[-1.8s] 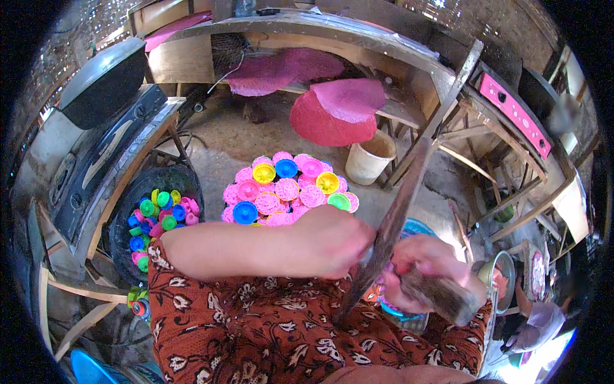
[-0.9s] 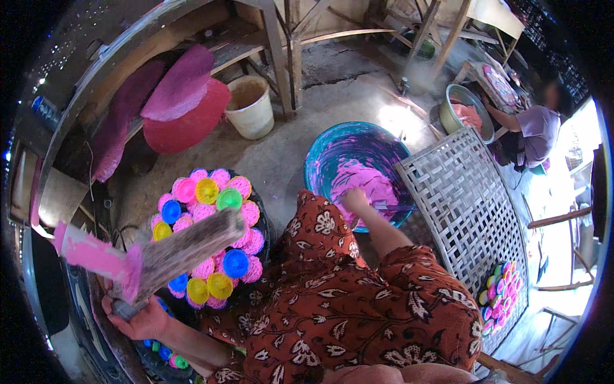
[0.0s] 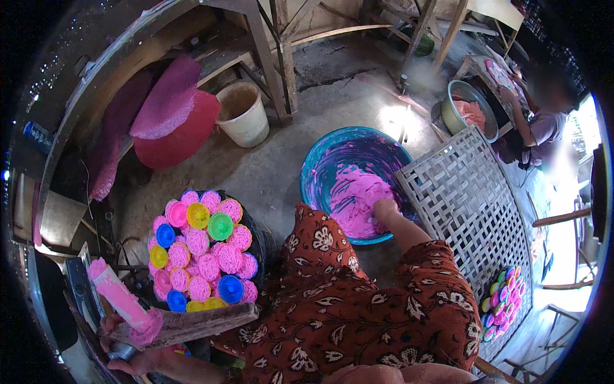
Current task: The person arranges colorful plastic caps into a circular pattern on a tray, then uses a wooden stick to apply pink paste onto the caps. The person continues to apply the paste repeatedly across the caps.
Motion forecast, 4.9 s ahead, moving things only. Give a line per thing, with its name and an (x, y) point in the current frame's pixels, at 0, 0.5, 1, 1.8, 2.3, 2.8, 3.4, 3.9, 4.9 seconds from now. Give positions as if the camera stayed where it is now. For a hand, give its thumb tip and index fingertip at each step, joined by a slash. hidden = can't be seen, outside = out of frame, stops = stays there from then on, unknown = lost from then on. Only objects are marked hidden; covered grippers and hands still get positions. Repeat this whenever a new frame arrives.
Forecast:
wooden press handle with metal cylinder: (113, 353) (147, 292) (276, 238) (221, 224) (264, 216) (242, 212) (224, 186) (244, 174) (129, 266)
wooden press handle with plunger: (158, 328) (215, 287) (259, 279) (271, 267) (268, 266) (256, 254) (256, 228) (272, 213) (231, 300)
paste-coated spatula: (386, 219) (387, 185) (354, 174) (280, 187) (299, 204) (262, 239) (293, 155) (278, 204) hidden
left hand: (110, 368)/(106, 345) (149, 286)/(150, 262) (277, 244)/(264, 210) (230, 214)/(226, 190) (265, 217)/(239, 194) (235, 207)/(231, 186) (199, 180)/(207, 162) (224, 167)/(228, 161) (163, 279)/(158, 253)
right hand: (378, 211)/(379, 210) (406, 193)/(406, 199) (387, 165)/(362, 137) (347, 182)/(346, 157) (338, 199)/(357, 170) (316, 226)/(295, 236) (332, 184)/(336, 171) (311, 209)/(312, 197) (337, 234)/(315, 214)

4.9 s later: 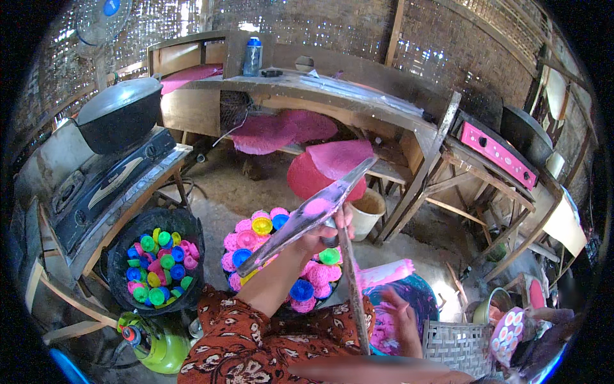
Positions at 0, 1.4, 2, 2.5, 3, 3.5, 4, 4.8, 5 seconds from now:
wooden press handle with metal cylinder: (314, 209) (323, 252) (324, 269) (318, 271) (321, 271) (321, 271) (293, 265) (289, 274) (291, 274)
wooden press handle with plunger: (354, 283) (347, 238) (347, 244) (332, 254) (335, 259) (333, 261) (307, 254) (298, 262) (301, 264)
left hand: (334, 238)/(340, 225) (320, 276)/(321, 259) (276, 189)/(299, 176) (256, 202)/(282, 193) (264, 206)/(287, 200) (263, 206)/(288, 204) (228, 187)/(262, 177) (224, 205)/(249, 205) (229, 207)/(255, 206)
right hand: (405, 307)/(391, 295) (345, 301)/(351, 249) (392, 258)/(364, 298) (370, 267)/(362, 288) (368, 271)/(362, 290) (365, 281)/(360, 293) (351, 273)/(343, 292) (335, 280)/(336, 287) (337, 280)/(336, 289)

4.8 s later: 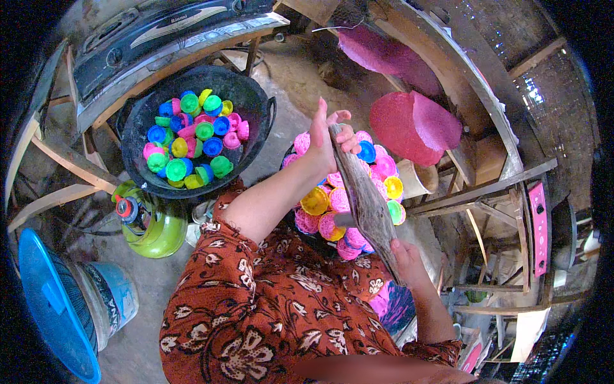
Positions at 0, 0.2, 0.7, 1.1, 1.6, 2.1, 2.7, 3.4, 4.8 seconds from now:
wooden press handle with metal cylinder: (353, 213) (356, 215) (361, 207) (369, 205) (249, 201) (204, 203) (293, 173) (395, 191) (206, 61)
wooden press handle with plunger: (369, 206) (372, 211) (380, 204) (387, 207) (258, 193) (210, 197) (309, 164) (485, 296) (258, 66)
left hand: (316, 98)/(347, 114) (321, 104)/(354, 119) (338, 199)/(329, 193) (334, 221)/(326, 205) (266, 183)/(268, 168) (203, 161)/(221, 157) (299, 188)/(301, 169) (406, 213)/(413, 197) (189, 43)/(230, 21)
right hand: (391, 242)/(381, 246) (395, 245)/(382, 249) (401, 244)/(380, 253) (406, 247)/(383, 253) (334, 250)/(352, 210) (322, 241)/(343, 206) (361, 237)/(409, 180) (515, 291)/(529, 282) (375, 311)/(376, 311)

